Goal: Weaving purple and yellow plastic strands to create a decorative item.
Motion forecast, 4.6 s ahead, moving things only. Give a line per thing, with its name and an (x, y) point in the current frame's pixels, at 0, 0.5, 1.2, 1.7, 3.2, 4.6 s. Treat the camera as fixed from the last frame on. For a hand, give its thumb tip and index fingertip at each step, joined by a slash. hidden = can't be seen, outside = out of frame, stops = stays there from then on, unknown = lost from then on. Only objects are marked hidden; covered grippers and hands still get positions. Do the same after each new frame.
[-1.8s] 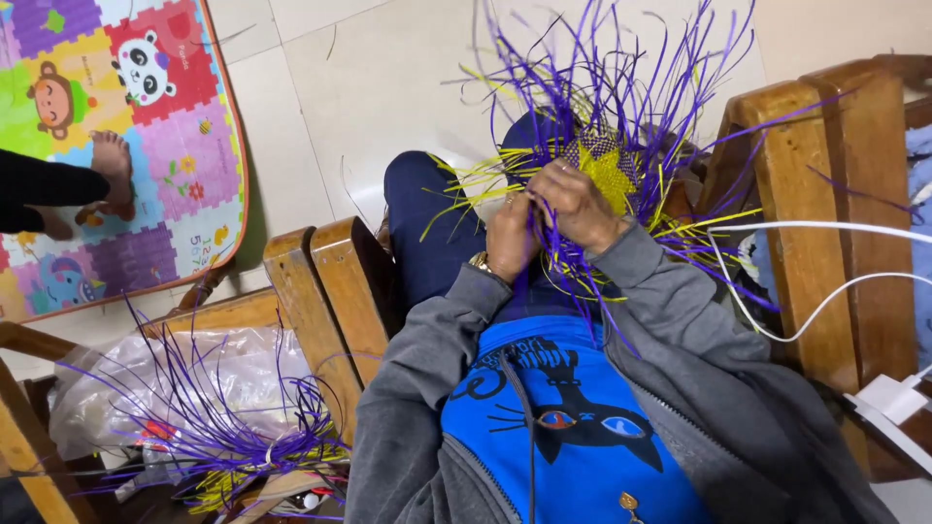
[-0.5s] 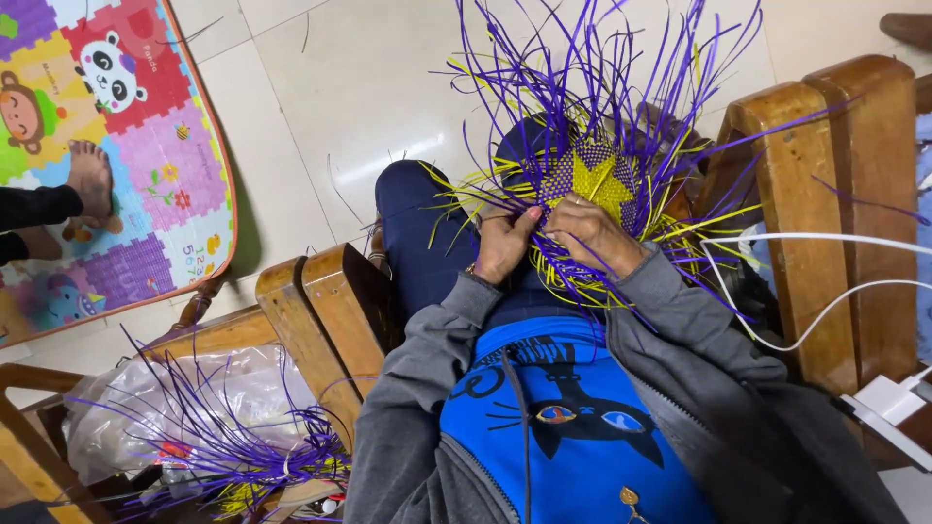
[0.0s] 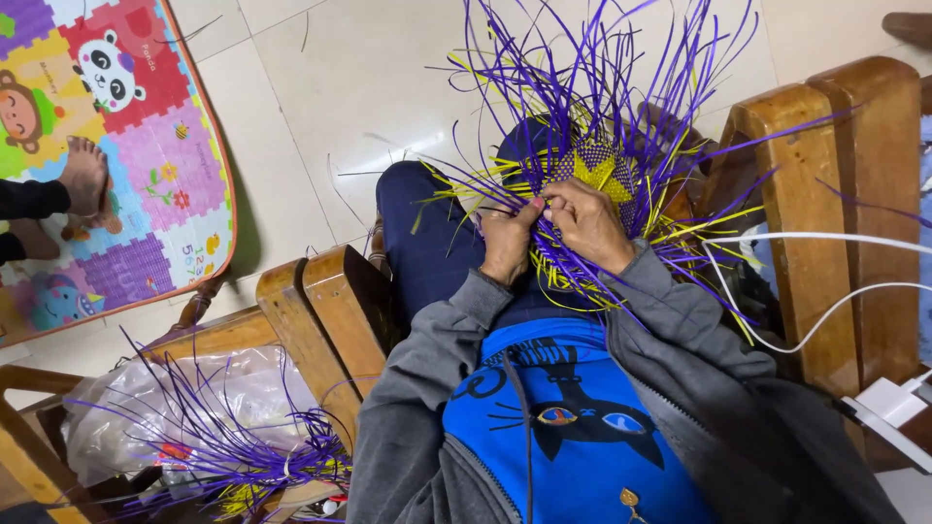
right hand: (553, 208)/(542, 193) (547, 201)/(534, 194) (561, 207)/(550, 199) (555, 201)/(557, 211) (553, 211)/(541, 206) (552, 201)/(545, 197)

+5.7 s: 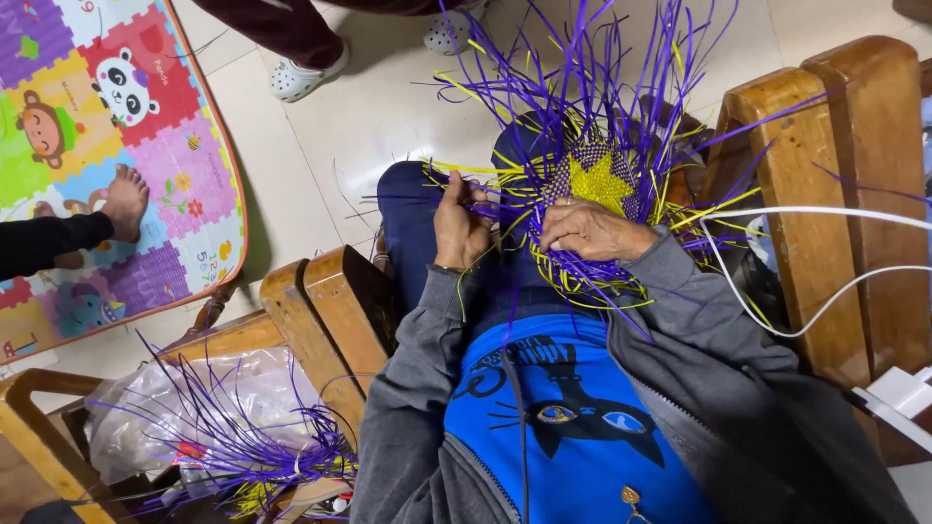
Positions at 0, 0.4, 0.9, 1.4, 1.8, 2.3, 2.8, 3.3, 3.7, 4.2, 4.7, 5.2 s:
left hand: (458, 171)/(473, 184) (524, 222)/(518, 229) (521, 228)/(525, 229) (522, 228)/(532, 226) (525, 226)/(531, 232) (517, 226)/(521, 231) (526, 214)/(532, 212) (520, 222)/(523, 217) (516, 222)/(521, 224) (514, 213)/(518, 217) (518, 212)/(523, 220) (511, 217)/(514, 211)
right hand: (546, 245)/(540, 251) (540, 245)/(548, 244) (527, 212)/(520, 219) (534, 250)/(538, 252) (543, 250)/(552, 248) (497, 213)/(497, 222) (539, 204)/(508, 194) (528, 208)/(514, 206) (518, 223)/(520, 224) (514, 203)/(515, 204) (521, 203)/(517, 206) (512, 212)/(504, 209)

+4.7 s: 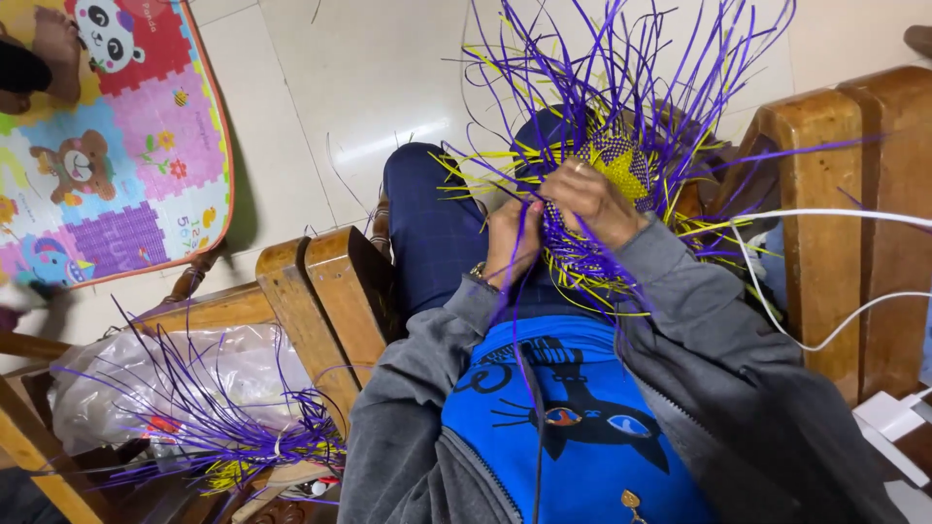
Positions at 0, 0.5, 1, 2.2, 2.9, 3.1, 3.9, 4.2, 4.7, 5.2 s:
left hand: (535, 207)/(539, 215) (526, 210)/(529, 205) (534, 205)/(533, 220) (540, 196)/(545, 208) (536, 207)/(536, 208) (534, 201)/(538, 206) (543, 197)/(541, 190) (548, 181)/(541, 191) (541, 184)/(544, 189) (546, 188)/(551, 182)
right hand: (544, 198)/(539, 201) (534, 206)/(526, 203) (546, 193)/(539, 202) (533, 202)/(528, 203) (547, 213)/(538, 199) (549, 204)/(539, 202) (554, 204)/(537, 186) (510, 250)/(503, 257) (558, 192)/(548, 173) (561, 179)/(549, 177)

